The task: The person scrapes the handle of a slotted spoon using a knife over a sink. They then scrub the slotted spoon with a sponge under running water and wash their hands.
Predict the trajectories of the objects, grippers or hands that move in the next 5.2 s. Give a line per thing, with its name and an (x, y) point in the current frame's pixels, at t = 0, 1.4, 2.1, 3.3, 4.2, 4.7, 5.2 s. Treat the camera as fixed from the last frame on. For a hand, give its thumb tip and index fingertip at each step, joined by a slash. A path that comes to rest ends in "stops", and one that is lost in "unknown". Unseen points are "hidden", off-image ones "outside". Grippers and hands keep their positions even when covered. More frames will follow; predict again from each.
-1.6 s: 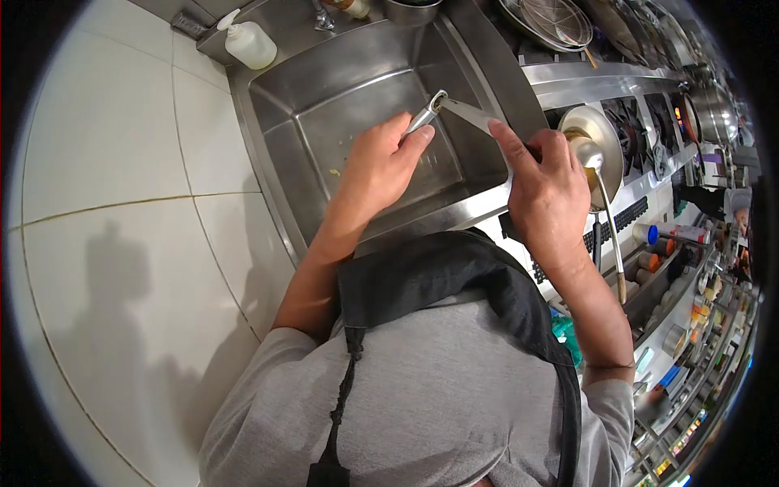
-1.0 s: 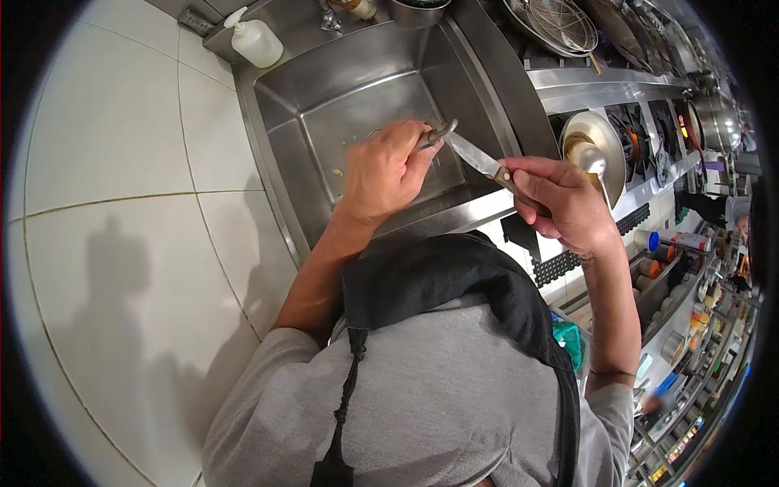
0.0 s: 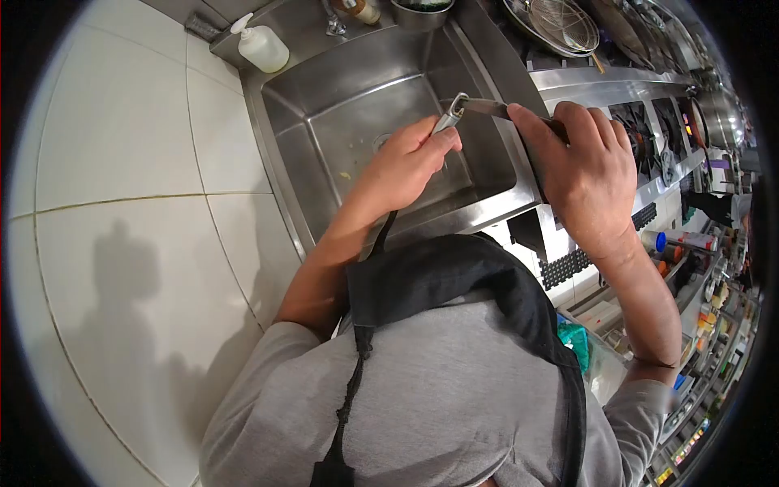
metal slotted spoon: (441, 124) (423, 123) (427, 100) (421, 95) (423, 124) (415, 134) (413, 133)
small knife with wooden handle: (508, 112) (487, 154) (494, 108) (497, 100) (511, 153) (488, 196) (488, 209)
left hand: (452, 129)/(452, 147) (440, 129)/(427, 124) (433, 104)/(434, 117) (426, 96)/(437, 111) (426, 135)/(437, 134) (410, 143)/(435, 141) (409, 144)/(434, 141)
right hand: (553, 145)/(524, 111) (518, 173)/(494, 154) (533, 147)/(526, 113) (531, 128)/(519, 96) (539, 188)/(535, 154) (531, 203)/(487, 223) (528, 225)/(493, 213)

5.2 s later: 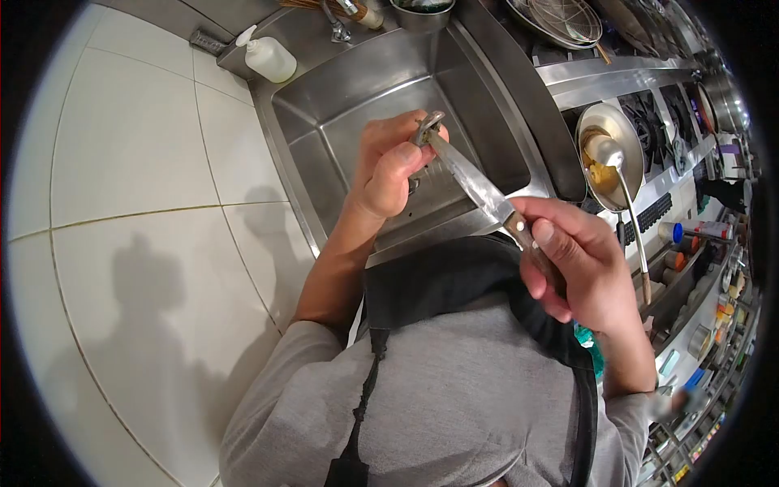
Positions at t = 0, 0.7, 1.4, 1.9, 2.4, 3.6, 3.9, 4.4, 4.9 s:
metal slotted spoon: (421, 138) (431, 152) (445, 157) (436, 146) (444, 131) (427, 148) (435, 145) (435, 149) (420, 153)
small knife with wooden handle: (499, 209) (546, 192) (542, 190) (520, 199) (519, 169) (502, 209) (504, 198) (499, 193) (524, 177)
left hand: (417, 149)/(442, 144) (420, 166)/(452, 160) (439, 167)/(449, 165) (423, 157)/(456, 152) (439, 143)/(455, 153) (415, 159)/(453, 163) (415, 154)/(453, 166) (420, 164)/(442, 173) (397, 123)/(442, 165)
right hand: (539, 225)/(504, 213) (606, 242)/(585, 207) (588, 241)/(573, 197) (567, 245)/(550, 203) (572, 236)/(545, 181) (547, 225)/(512, 207) (549, 215)/(518, 186) (536, 220)/(514, 187) (549, 214)/(541, 175)

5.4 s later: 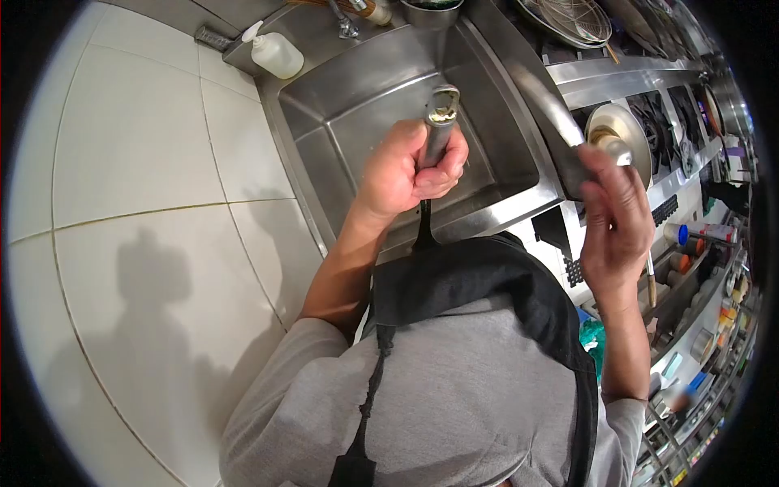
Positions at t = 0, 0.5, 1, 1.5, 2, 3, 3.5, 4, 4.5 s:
metal slotted spoon: (432, 151) (431, 123) (428, 136) (431, 148) (426, 149) (428, 149) (430, 151) (440, 161) (431, 157)
small knife with wooden handle: (567, 129) (525, 186) (517, 196) (517, 199) (513, 211) stops
left hand: (408, 115)/(449, 172) (446, 134)/(446, 150) (466, 144)/(445, 150) (480, 157)/(453, 153) (466, 170)/(444, 153) (464, 176)/(442, 156) (469, 175)/(443, 160) (492, 186)/(460, 161) (466, 176)/(444, 161)
right hand: (586, 186)/(576, 157) (559, 234)/(552, 198) (555, 252)/(547, 213) (547, 259)/(544, 215) (542, 272)/(543, 228) (539, 274)/(537, 231) (540, 273)/(538, 231) (541, 265)/(538, 223) (543, 271)/(541, 231)

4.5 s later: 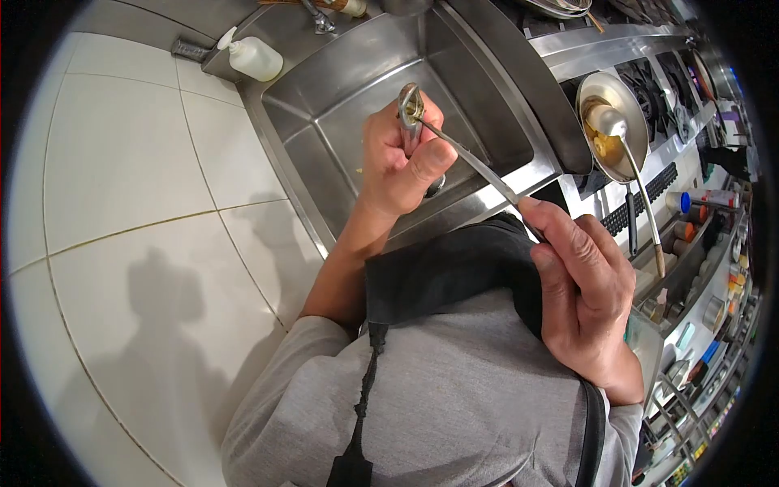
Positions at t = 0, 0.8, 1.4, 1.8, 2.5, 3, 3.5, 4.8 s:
metal slotted spoon: (410, 136) (413, 125) (432, 126) (431, 124) (435, 122) (445, 117) (444, 115) (422, 104)
small knife with wooden handle: (504, 190) (545, 153) (515, 130) (577, 98) (571, 119) (549, 109) (561, 91) (503, 49)
left hand: (448, 151)/(426, 140) (463, 139)/(422, 145) (475, 181)/(426, 153) (471, 160)/(422, 149) (486, 134)/(440, 149) (479, 113)/(444, 153) (473, 113)/(435, 152) (448, 96)/(421, 132)
right hand: (544, 247)/(537, 203) (566, 210)/(567, 160) (558, 171)/(543, 138) (597, 153)/(600, 116) (591, 167)/(589, 133) (590, 152)/(573, 120) (596, 139)/(584, 103) (530, 87)/(517, 56)

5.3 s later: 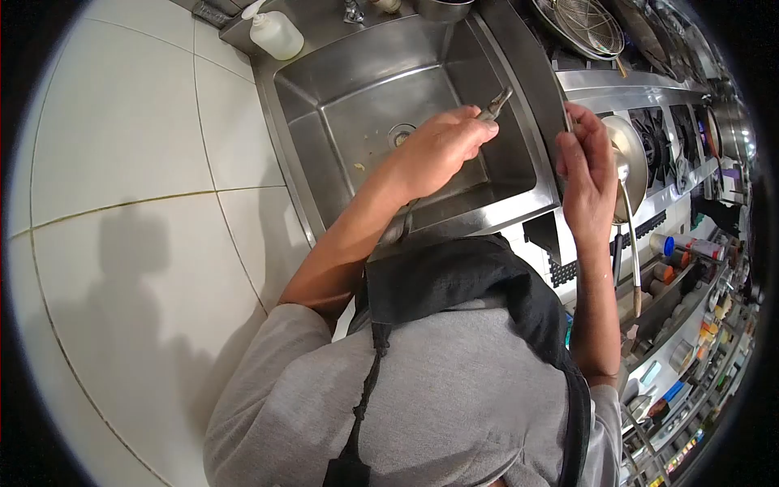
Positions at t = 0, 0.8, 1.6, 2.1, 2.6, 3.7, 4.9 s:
metal slotted spoon: (482, 119) (479, 133) (484, 139) (475, 136) (472, 133) (416, 145) (422, 180)
small knife with wooden handle: (561, 97) (529, 131) (518, 141) (530, 129) (556, 130) (564, 158) (537, 132)
left hand: (493, 123)/(471, 150) (503, 140)/(496, 147) (505, 150)/(494, 151) (490, 140)/(482, 126) (496, 140)/(489, 131) (483, 123)/(480, 102) (502, 135)/(490, 108)
right hand: (569, 135)/(562, 114) (554, 167)/(551, 144) (548, 164)/(539, 146) (553, 159)/(549, 136) (571, 161)/(558, 140) (588, 197)/(590, 170) (535, 170)/(544, 158)

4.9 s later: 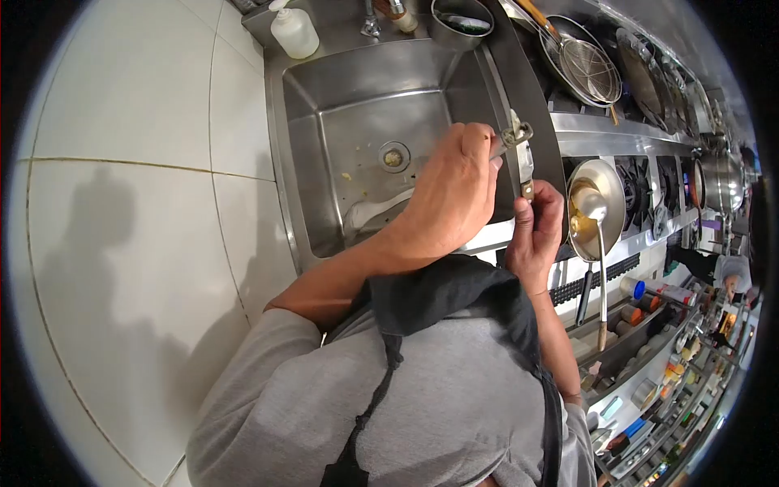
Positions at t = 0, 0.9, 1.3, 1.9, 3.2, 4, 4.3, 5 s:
metal slotted spoon: (414, 192) (405, 98) (386, 93) (395, 96) (377, 179) (400, 185) (400, 169) (357, 121)
small knife with wooden handle: (525, 164) (509, 148) (481, 123) (418, 53) hidden hidden hidden hidden
left hand: (493, 162)/(486, 137) (422, 85)/(413, 82) (383, 38)/(385, 43) (406, 44)/(404, 51) (389, 106)/(403, 131) (409, 113)/(421, 142) (407, 97)/(420, 125) (352, 96)/(370, 109)
right hand: (518, 198)/(527, 189) (523, 167)/(516, 159) (500, 147)/(500, 130) (427, 66)/(428, 51) unknown

